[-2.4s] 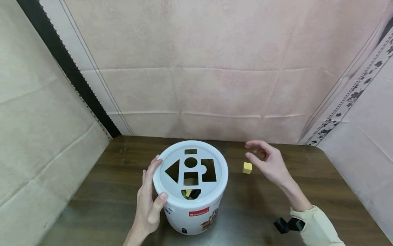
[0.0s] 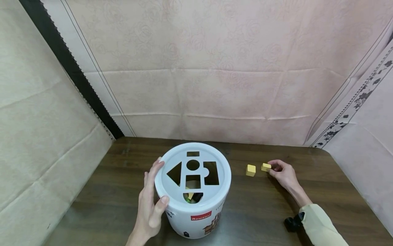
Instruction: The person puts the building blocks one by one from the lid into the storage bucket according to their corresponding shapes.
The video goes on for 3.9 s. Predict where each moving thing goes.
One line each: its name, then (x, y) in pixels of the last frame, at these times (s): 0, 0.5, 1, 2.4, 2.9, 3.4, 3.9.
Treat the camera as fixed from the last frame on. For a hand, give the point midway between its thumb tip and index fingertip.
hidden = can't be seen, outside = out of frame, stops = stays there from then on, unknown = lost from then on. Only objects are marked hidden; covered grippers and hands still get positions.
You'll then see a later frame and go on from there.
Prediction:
flat yellow rectangular block: (266, 167) (264, 163) (256, 156) (222, 144) (205, 146) (193, 148) (191, 184)
right hand: (268, 167) (265, 163) (258, 156) (224, 145) (206, 147) (195, 148) (210, 139)

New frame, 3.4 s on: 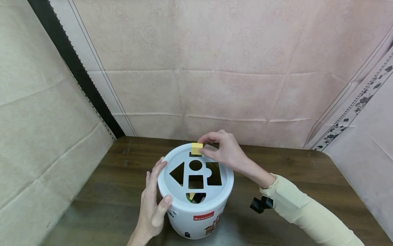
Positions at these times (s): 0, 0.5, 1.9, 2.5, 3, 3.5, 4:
flat yellow rectangular block: (196, 148) (194, 184) stops
yellow cube block: (251, 172) (251, 172) (251, 172) (251, 172) (252, 169) (251, 161) (251, 156)
right hand: (198, 149) (213, 140) (255, 171) (253, 172) (254, 169) (254, 161) (254, 157)

